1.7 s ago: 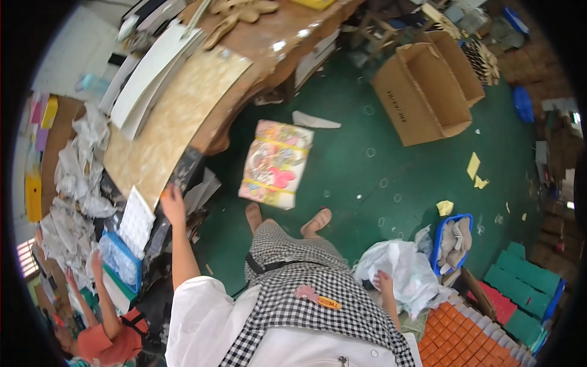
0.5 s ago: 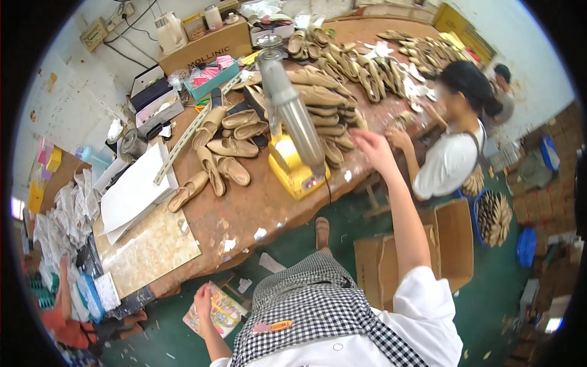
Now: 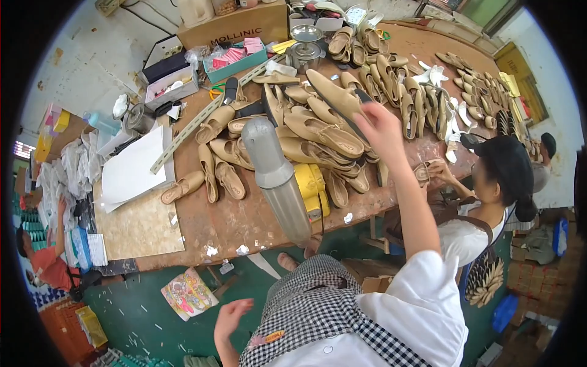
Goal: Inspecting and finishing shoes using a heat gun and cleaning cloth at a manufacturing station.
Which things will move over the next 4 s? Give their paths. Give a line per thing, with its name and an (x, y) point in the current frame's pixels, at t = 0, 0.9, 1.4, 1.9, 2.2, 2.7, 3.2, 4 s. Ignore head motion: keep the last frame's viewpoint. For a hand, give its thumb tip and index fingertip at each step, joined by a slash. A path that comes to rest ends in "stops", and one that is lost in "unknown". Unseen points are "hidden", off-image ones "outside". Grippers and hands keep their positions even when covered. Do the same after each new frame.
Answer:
bunch of beige mule shoes: (334, 95) (344, 210) (338, 203) (353, 214) (339, 256) (308, 258) (324, 258) (325, 260)
left hand: (244, 304)/(250, 300) (348, 234)/(350, 225) (343, 230)/(347, 224) (352, 253)/(343, 232) (322, 287)/(317, 262) (292, 285)/(280, 263) (295, 276)/(293, 257) (277, 265)/(298, 270)
right hand: (356, 119)/(361, 115) (342, 164)/(343, 158) (362, 132)/(363, 124) (368, 241)/(363, 232) (363, 226)/(357, 214) (333, 232)/(325, 229) (367, 226)/(354, 216) (366, 217)/(355, 228)

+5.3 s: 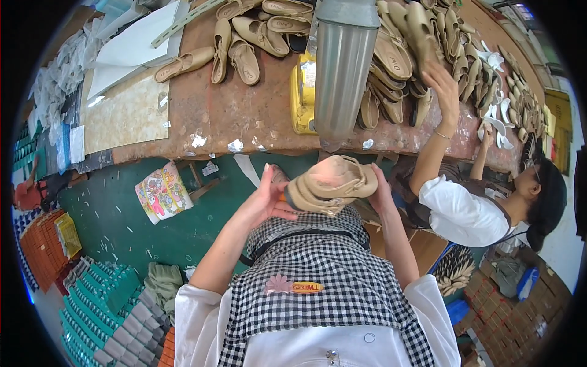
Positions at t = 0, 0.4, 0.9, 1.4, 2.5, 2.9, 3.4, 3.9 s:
bunch of beige mule shoes: (332, 185) (326, 190) (321, 170) (364, 193) (353, 196) (257, 166) (242, 69) (242, 69)
bunch of beige mule shoes: hidden (407, 49) (407, 49) (407, 49) (407, 49) (407, 49) (419, 34) (416, 107)
left hand: (269, 164)/(302, 188) (280, 189)/(297, 197) (281, 167)/(307, 181) (313, 189)/(327, 197) (277, 183)/(307, 188) (230, 194)/(233, 169) (226, 112)/(215, 103) (408, 163)/(387, 124)
right hand: (375, 164)/(361, 165) (371, 153)/(357, 153) (459, 169)/(450, 161) (421, 166)/(413, 148) (403, 176)/(400, 158) (392, 129)/(394, 115) (432, 65)/(434, 62) (427, 146)/(422, 151)

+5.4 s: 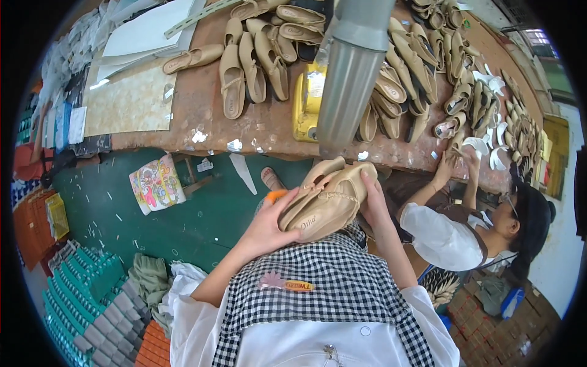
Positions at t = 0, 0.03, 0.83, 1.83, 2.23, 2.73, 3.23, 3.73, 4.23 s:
bunch of beige mule shoes: (327, 199) (324, 197) (330, 189) (337, 183) (335, 192) (322, 190) (314, 184) (308, 186) (320, 181)
left hand: (302, 235)/(295, 189) (298, 230)/(291, 185) (301, 205)/(290, 152) (298, 183)/(301, 171) (291, 191)/(301, 184) (278, 198)/(289, 190) (280, 190)/(281, 183) (282, 195)/(282, 175) (272, 167)/(292, 168)
right hand: (366, 170)/(354, 166) (363, 168)/(352, 164) (376, 172)/(361, 168) (367, 180)/(354, 176) (367, 184)/(356, 177) (367, 169)/(360, 167) (442, 185)/(436, 166) (413, 186)/(412, 178) (436, 196)/(433, 189)

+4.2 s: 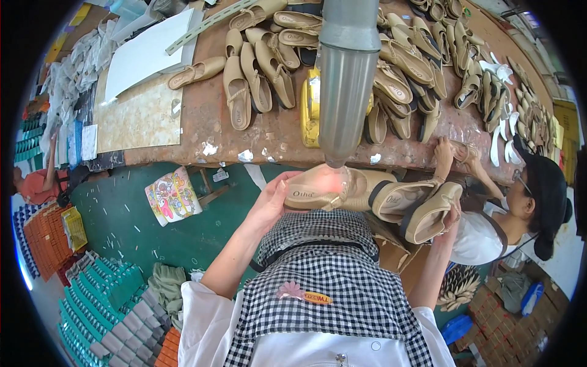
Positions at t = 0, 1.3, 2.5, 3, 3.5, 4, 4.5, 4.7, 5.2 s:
bunch of beige mule shoes: (332, 188) (247, 69) stops
bunch of beige mule shoes: (404, 62) (394, 52) (385, 163) (386, 185) (302, 187) (335, 190) (333, 190) (336, 188) (330, 195)
left hand: (281, 178)/(303, 176) outside (374, 189)/(364, 165) (357, 222)/(357, 171) (285, 219)/(267, 178) (315, 217)/(295, 164) (291, 181)/(296, 170) (298, 185)/(296, 170) (281, 193)/(291, 185)
right hand: (452, 197)/(449, 189) (413, 76)/(411, 70) (405, 79)/(403, 57) (411, 194)/(422, 174) (363, 167)/(352, 161) (391, 174)/(379, 164) (376, 182)/(372, 173) (374, 184)/(371, 178) (372, 179)/(371, 169)

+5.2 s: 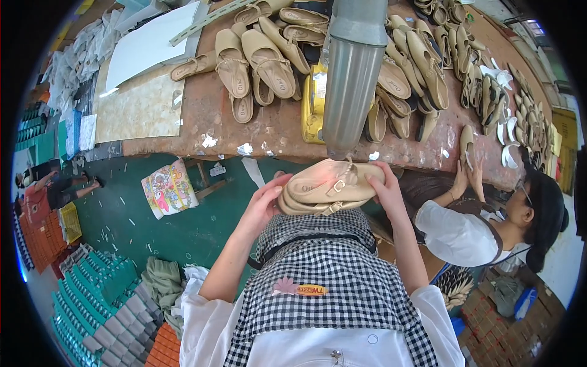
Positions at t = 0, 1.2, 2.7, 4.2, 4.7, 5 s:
bunch of beige mule shoes: (330, 188) (344, 182) (259, 152) (248, 63) stops
bunch of beige mule shoes: hidden hidden (391, 99) (376, 170) (382, 188) (341, 194)
left hand: (280, 186)/(291, 178) (310, 187)/(314, 180) (245, 179)/(243, 166) (368, 186)/(363, 176) (360, 211)/(359, 179) (320, 220)/(312, 188)
right hand: (370, 175)/(370, 165) (446, 173)/(437, 159) (382, 154)/(390, 142) (427, 91)/(428, 75) (419, 176)/(431, 160) (371, 171)/(366, 161)

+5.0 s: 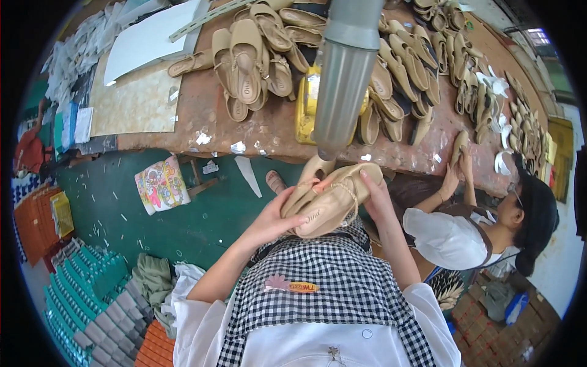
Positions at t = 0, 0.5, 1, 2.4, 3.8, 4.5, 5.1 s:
bunch of beige mule shoes: (330, 195) (324, 181) (340, 182) (327, 198) (333, 180) (238, 65) (226, 78)
left hand: (309, 220)/(302, 189) (275, 176)/(289, 167) (302, 157)/(311, 166) (278, 201)/(294, 207) (286, 171)/(325, 188) (230, 98)/(225, 84) (240, 160)/(233, 150)
right hand: (361, 173)/(357, 163) (356, 167)/(348, 161) (364, 182)/(351, 180) (374, 170)/(366, 163) (448, 186)/(439, 171) (405, 121)/(409, 111) (417, 71)/(418, 70)

